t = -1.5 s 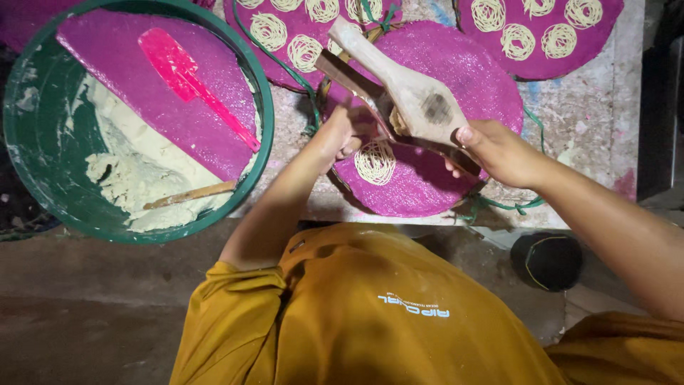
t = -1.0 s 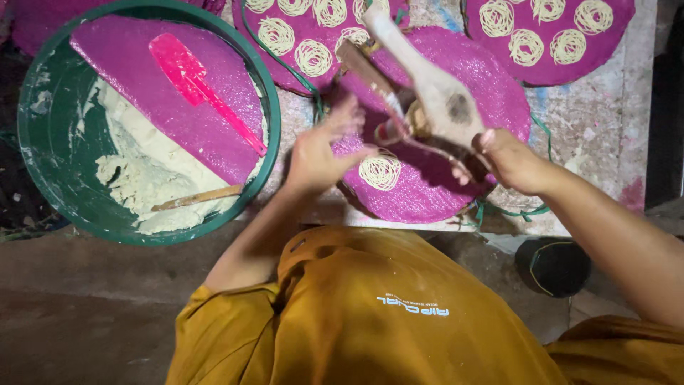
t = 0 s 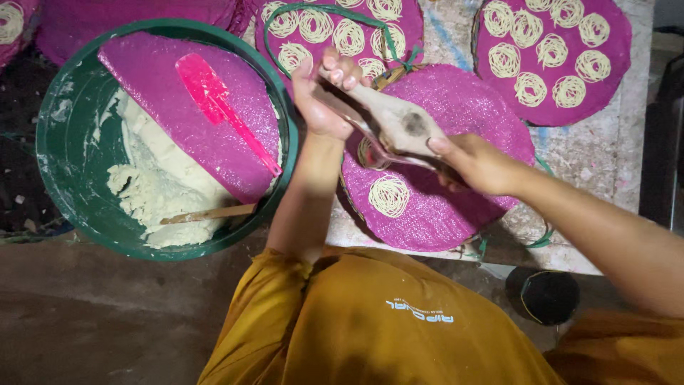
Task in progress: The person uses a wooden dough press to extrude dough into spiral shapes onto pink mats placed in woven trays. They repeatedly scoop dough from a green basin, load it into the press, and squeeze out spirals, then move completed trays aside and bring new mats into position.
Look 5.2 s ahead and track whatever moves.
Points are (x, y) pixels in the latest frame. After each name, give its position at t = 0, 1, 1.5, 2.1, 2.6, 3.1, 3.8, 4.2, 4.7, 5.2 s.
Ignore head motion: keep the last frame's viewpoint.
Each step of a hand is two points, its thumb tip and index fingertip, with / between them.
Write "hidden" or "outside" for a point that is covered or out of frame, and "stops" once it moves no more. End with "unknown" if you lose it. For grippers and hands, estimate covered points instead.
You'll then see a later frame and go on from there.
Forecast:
wooden dough press: (398, 126) (442, 91) (424, 77) (418, 80) (439, 68) (472, 50) (465, 72) (466, 66) (497, 66) (538, 57)
left hand: (306, 57)/(328, 69) (358, 156)/(361, 123) outside/(360, 24) outside/(362, 23) (377, 12)/(409, 37) (400, 81)/(402, 49) outside/(424, 2) outside (438, 7)/(463, 40) (465, 51)/(464, 57)
right hand: (436, 138)/(442, 169) (477, 118)/(462, 141) (454, 97)/(456, 126) (453, 93)/(456, 128) (473, 86)/(474, 115) (499, 81)/(488, 108) (496, 86)/(493, 112) (498, 78)/(494, 106) (531, 85)/(519, 118) (563, 91)/(534, 122)

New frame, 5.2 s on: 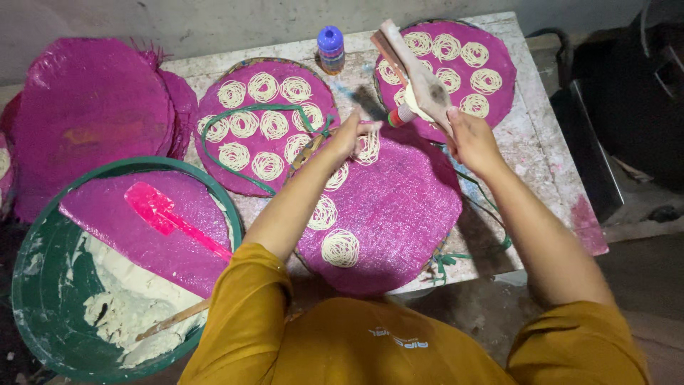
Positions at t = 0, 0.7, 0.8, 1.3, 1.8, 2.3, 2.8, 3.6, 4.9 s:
wooden dough press: (423, 90) (333, 282) (316, 362) outside (65, 336) (1, 369) (52, 303) (30, 300) (14, 278)
flat wooden dough stick: (173, 320) (173, 320) (173, 320) (173, 320) (175, 310) (177, 303) (145, 277) (113, 306) (95, 246)
left hand: (365, 104)/(372, 106) (354, 267)/(366, 242) (336, 329)/(347, 307) outside outside/(89, 381) (44, 369)/(40, 361) (93, 311)/(85, 303) (71, 304)/(15, 286) (48, 273)/(5, 251)
right hand: (454, 110)/(447, 139) (408, 316)/(426, 257) (389, 373)/(394, 300) outside (26, 285)/outside (198, 290)/(200, 283) (185, 275)/(176, 263) (127, 317)/(139, 306) (129, 270)/(118, 251)

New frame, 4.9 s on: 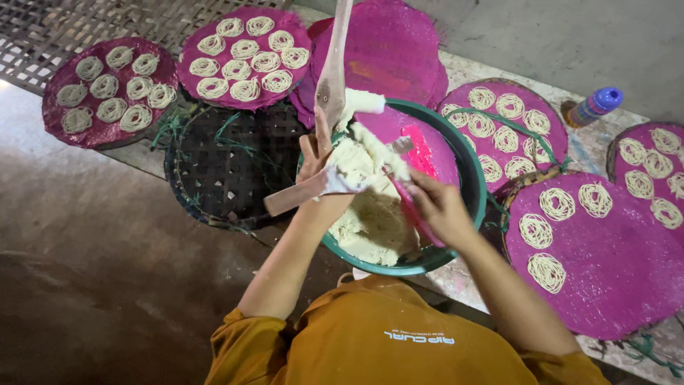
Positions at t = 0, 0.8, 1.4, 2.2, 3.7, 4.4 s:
wooden dough press: (333, 150) (344, 156) (347, 181) (353, 174) (316, 147) (599, 281)
flat wooden dough stick: (390, 160) (425, 165) (384, 201) (364, 198) (396, 196) (376, 224)
left hand: (351, 160)/(347, 128) (365, 178)/(332, 121) (361, 200)/(361, 160) (366, 198)/(355, 141) (337, 167)/(308, 122) (532, 289)/(545, 272)
right hand: (408, 192)/(403, 173) (446, 187)/(433, 179) (428, 214)/(419, 203) (400, 210)/(396, 199) (420, 204)/(415, 218) outside

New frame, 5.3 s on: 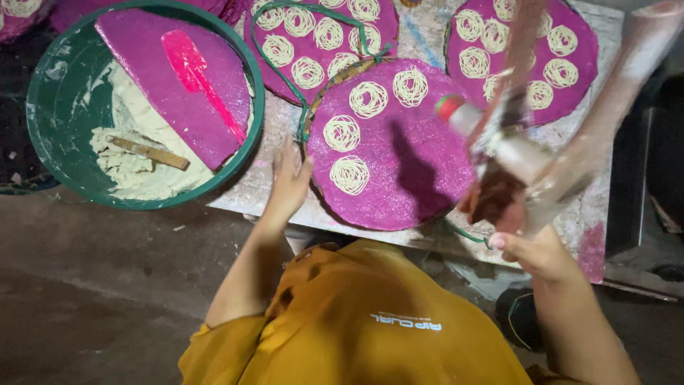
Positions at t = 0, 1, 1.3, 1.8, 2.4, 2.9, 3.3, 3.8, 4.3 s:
wooden dough press: (518, 155) (402, 170) (374, 160) (377, 157) (399, 160) (424, 152) (419, 148) (416, 130) (416, 120)
left hand: (319, 154)/(297, 121) (316, 111)/(330, 90) (297, 105)/(305, 96) (304, 91)/(315, 87) (344, 110)/(368, 128) (334, 191)/(344, 165) (334, 69)/(358, 78) (344, 65)/(352, 75) (346, 51)/(360, 58)
right hand: (491, 241)/(477, 183) (450, 182)/(427, 211) (419, 181)/(414, 220) (421, 178)/(418, 221) (437, 181)/(424, 207) (461, 182)/(437, 204) (459, 169)/(443, 208) (445, 154)/(451, 185) (450, 144)/(453, 172)

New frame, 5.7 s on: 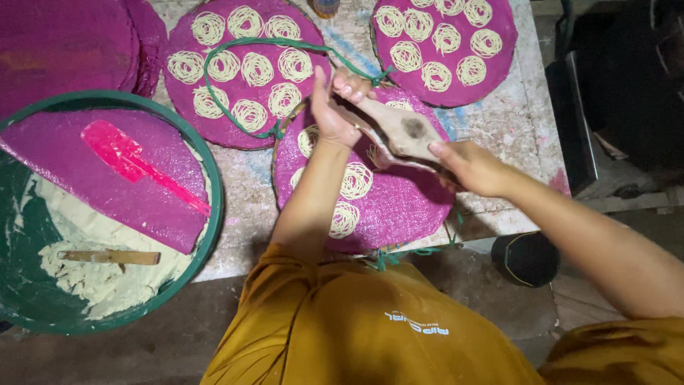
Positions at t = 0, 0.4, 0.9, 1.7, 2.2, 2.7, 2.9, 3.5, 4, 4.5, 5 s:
wooden dough press: (402, 133) (399, 125) (413, 114) (408, 202) (404, 199) (406, 186) (406, 181) (424, 166) (391, 368) (286, 270) outside
left hand: (318, 67)/(338, 89) (317, 55)/(336, 78) (362, 74)/(392, 88) (312, 133)/(341, 143) (311, 143)/(332, 164) (320, 132)/(336, 151) (337, 137)/(366, 150) (365, 212)/(368, 178) (403, 361)/(396, 343) (234, 313)/(254, 292) outside
right hand: (435, 142)/(439, 169) (436, 135)/(442, 166) (449, 128)/(449, 150) (447, 203)/(448, 239) (438, 210)/(445, 224) (443, 202)/(446, 207) (445, 200)/(450, 215) (454, 204)/(458, 205) (475, 378)/(458, 314) (397, 231)/(398, 209) (133, 239)/(120, 224)

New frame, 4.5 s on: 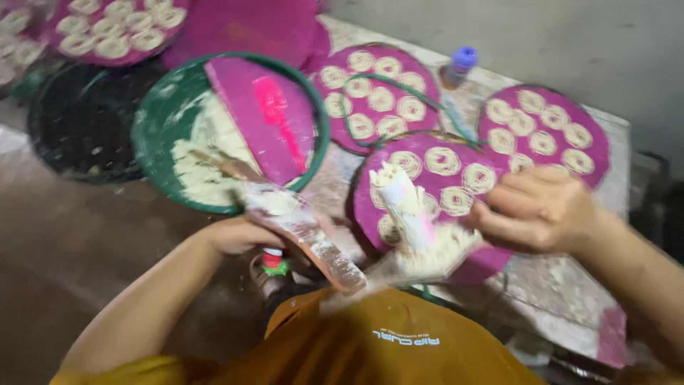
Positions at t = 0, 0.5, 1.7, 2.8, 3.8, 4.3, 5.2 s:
wooden dough press: (347, 235) (115, 117) (138, 111) (178, 118) (159, 83) (182, 105) (178, 115)
flat wooden dough stick: (219, 164) (219, 164) (226, 193) (214, 116) (207, 94) (213, 119) (139, 112)
left hand: (293, 244)/(313, 239) (153, 143)/(155, 135) (166, 125)/(153, 111) (194, 140)/(178, 91) (191, 100)/(158, 61) (182, 107)/(164, 70) (194, 142)/(196, 99)
right hand: (465, 229)/(473, 212) (246, 163)/(245, 148) (246, 200)/(239, 187) (240, 125)/(243, 127) (236, 130)/(236, 138) (234, 120)/(246, 131) (189, 124)/(183, 115)

